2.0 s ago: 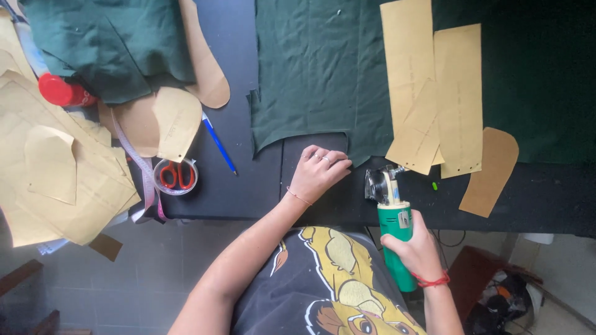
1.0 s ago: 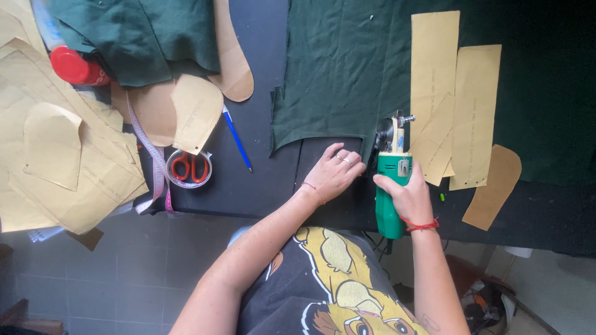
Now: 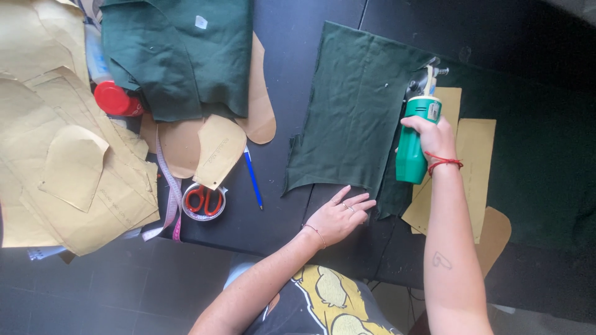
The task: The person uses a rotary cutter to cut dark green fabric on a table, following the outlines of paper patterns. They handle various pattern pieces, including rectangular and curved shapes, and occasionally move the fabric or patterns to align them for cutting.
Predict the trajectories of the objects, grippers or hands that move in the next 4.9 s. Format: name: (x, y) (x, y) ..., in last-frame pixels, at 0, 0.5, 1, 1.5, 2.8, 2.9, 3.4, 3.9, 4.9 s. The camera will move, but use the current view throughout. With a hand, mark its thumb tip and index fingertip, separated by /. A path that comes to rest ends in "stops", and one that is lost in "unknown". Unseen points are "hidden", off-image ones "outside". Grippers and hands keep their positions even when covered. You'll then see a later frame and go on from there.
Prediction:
green electric rotary cutter: (419, 124) (431, 72) (431, 205) (419, 193) (338, 178) (328, 176) (320, 235) (292, 219) (348, 230)
ragged dark green fabric scrap: hidden hidden hidden (374, 214) (374, 217) (369, 229) (275, 189) (284, 172) (164, 273)
left hand: (365, 219)/(363, 215) (364, 217)/(362, 215) (362, 216)/(370, 212) (363, 217)/(375, 210) (372, 227)/(368, 224) (365, 231)/(362, 228) (253, 195)/(256, 192) (267, 179)/(273, 177) (136, 323)/(134, 309)
right hand: (388, 122)/(408, 118) (417, 93)/(428, 77) (446, 233)/(438, 197) (433, 219)/(421, 184) (352, 204)/(346, 168) (342, 202)/(337, 167) (303, 244)/(324, 220) (269, 212)/(305, 207) (331, 244)/(349, 221)

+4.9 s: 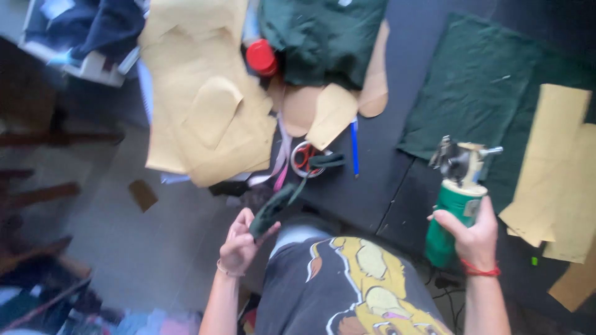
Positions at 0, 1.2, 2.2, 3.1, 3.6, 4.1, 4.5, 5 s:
green electric rotary cutter: (456, 203) (451, 225) (468, 170) (495, 112) (519, 70) (567, 48) outside outside
dark green fabric piece: (468, 98) (468, 98) (468, 98) (468, 98) (468, 98) (468, 98) (555, 76) (513, 110)
left hand: (252, 239)/(249, 229) (407, 176)/(422, 166) (422, 170)/(435, 158) (437, 178)/(449, 157) (438, 178)/(452, 157) (436, 151)/(445, 139) (582, 5)/outside (470, 177)/(489, 163)
right hand: (436, 213)/(457, 196) (423, 226)/(446, 222) (444, 165)/(467, 170) (467, 106)/(494, 114) (494, 63)/(517, 76) (519, 58)/(533, 55) (590, 278)/outside outside

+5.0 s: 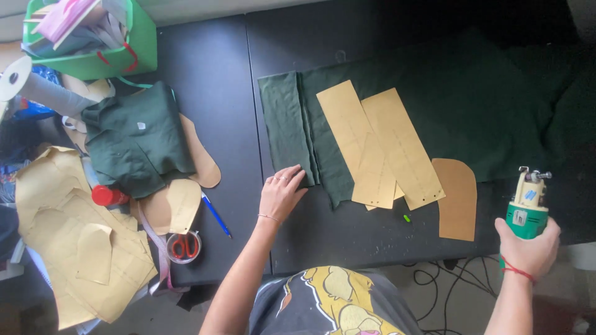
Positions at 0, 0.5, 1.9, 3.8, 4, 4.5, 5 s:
green electric rotary cutter: (528, 209) (521, 199) (534, 211) stops
long rectangular yellow paper pattern: (403, 149) (403, 149) (400, 140) outside outside hidden hidden
short rectangular yellow paper pattern: (376, 172) (376, 172) (376, 172) (376, 172) (376, 172) (376, 172) (387, 164)
dark green fabric piece: (289, 128) (290, 146) (209, 74) stops
left hand: (303, 186)/(301, 170) (286, 191)/(299, 186) (285, 154)/(294, 155) outside outside (405, 256)/(400, 248) (375, 190)/(365, 162)
right hand: (499, 222)/(540, 220) (503, 214)/(541, 216) (423, 197)/(430, 190) outside outside (427, 236)/(433, 226) (414, 216)/(419, 213)

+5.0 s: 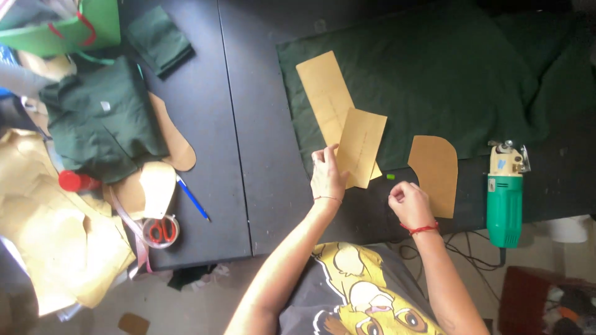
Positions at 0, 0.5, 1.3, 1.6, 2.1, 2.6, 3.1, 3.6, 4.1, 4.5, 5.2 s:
long rectangular yellow paper pattern: (333, 110) (336, 108) (336, 113) (336, 113) (334, 113) (316, 98) (308, 96) stops
short rectangular yellow paper pattern: (360, 148) (326, 137) (229, 154) stops
curved brown paper pattern: (435, 174) (435, 174) (435, 174) (421, 162) (270, 148) (231, 155) (221, 156) (227, 167) stops
small lime green chalk: (390, 176) (392, 172) (430, 171) (433, 162) (370, 157) (331, 134) (323, 132) (323, 134) (324, 136) (343, 92) (339, 109)
left hand: (347, 176)/(336, 148) (315, 159)/(308, 155) (369, 174)/(373, 161) (409, 184)/(397, 159) (271, 158)/(262, 158) (277, 171)/(274, 153) (253, 161)/(247, 143) (296, 141)/(299, 128) (311, 118)/(310, 93) (321, 112)/(318, 76) (322, 110)/(314, 52)
right hand: (389, 200)/(394, 197) (392, 178)/(397, 171) (428, 175)/(436, 173) (427, 165)/(435, 165) (373, 160)/(378, 157) (332, 138)/(335, 135) (325, 134)/(328, 132) (326, 137)/(328, 135) (328, 138)/(329, 136) (341, 93)/(344, 92) (316, 42)/(320, 44)

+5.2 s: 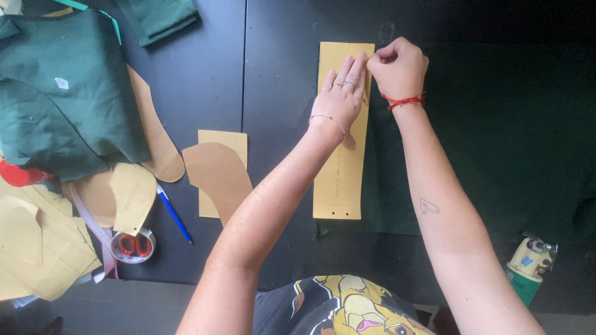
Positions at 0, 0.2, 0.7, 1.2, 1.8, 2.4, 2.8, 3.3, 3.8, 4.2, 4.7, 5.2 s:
green electric rotary cutter: (528, 272) (528, 272) (528, 272) (528, 272) (528, 272) (521, 268) (499, 277) (381, 285) (378, 275) (381, 268) (385, 241) (392, 194)
long rectangular yellow paper pattern: (343, 130) (343, 130) (343, 130) (343, 130) (343, 130) (316, 178) (228, 206) (225, 194) stops
small lime green chalk: (374, 162) (371, 164) (363, 170) (366, 222) (375, 245) (384, 266) stops
left hand: (351, 148)/(366, 71) (351, 148)/(368, 70) (339, 197)/(343, 181) (330, 202)/(339, 187) (322, 205)/(336, 192) (293, 245)/(298, 250) (264, 292)/(286, 277) (334, 252)/(347, 242) (333, 251)/(344, 242) stops
right hand: (373, 55)/(377, 59) (373, 104)/(375, 109) (365, 177)/(365, 176) (366, 229)/(366, 223) (340, 223)/(342, 219) (487, 293)/(529, 303) (490, 303)/(499, 295) (349, 313)/(376, 300) (339, 301)/(372, 289) (340, 293)/(372, 284) (341, 265)/(375, 255) (345, 221)/(380, 210)

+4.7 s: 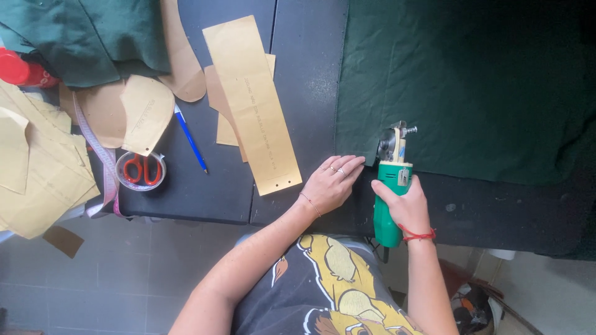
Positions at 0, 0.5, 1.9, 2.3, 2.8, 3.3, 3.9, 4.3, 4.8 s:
green electric rotary cutter: (393, 184) (401, 137) (437, 26) (403, 183) (397, 170) (370, 160) (396, 172) (418, 184) (435, 204)
dark green fabric strip: (364, 79) (364, 79) (364, 79) (364, 79) (364, 79) (364, 79) (364, 79) (364, 79) (373, 55)
small dark green fabric scrap: hidden hidden hidden hidden (356, 179) (275, 214) (171, 260) hidden hidden
left hand: (351, 178)/(365, 166) (351, 179)/(364, 166) (345, 188)/(357, 177) (341, 198)/(352, 185) (345, 198)/(355, 185) (348, 198)/(356, 188) (175, 274)/(172, 262) (279, 228)/(272, 229) (371, 64)/(374, 61)
right hand: (368, 181)/(395, 180) (375, 135)/(403, 133) (416, 41)/(428, 29) (414, 216)/(409, 184) (407, 204)/(404, 173) (382, 195)/(379, 162) (377, 209)/(382, 172) (400, 215)/(412, 184) (429, 220)/(443, 200)

